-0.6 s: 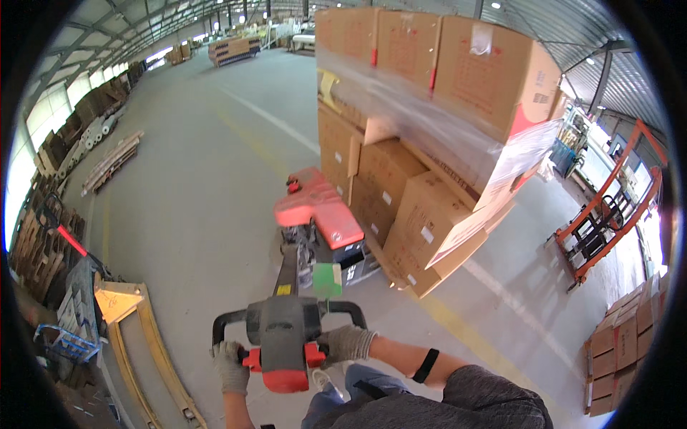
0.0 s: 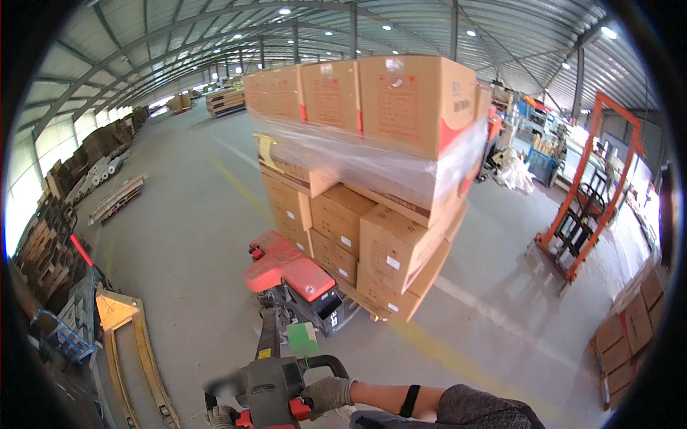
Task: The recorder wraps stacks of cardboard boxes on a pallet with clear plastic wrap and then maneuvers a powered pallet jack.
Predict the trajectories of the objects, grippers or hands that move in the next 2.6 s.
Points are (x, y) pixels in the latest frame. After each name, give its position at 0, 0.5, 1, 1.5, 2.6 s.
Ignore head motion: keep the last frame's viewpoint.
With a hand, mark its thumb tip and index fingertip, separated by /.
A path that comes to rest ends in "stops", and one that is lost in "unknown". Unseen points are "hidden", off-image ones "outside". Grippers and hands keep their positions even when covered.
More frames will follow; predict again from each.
red and black powered pallet jack: (290, 287) (314, 329) (330, 383) outside outside
pallet of plastic-wrapped cardboard boxes: (360, 177) (377, 191) (387, 233) (348, 378) outside
left hand: (240, 412)/(232, 414) outside outside unknown
right hand: (315, 419)/(311, 402) outside outside unknown

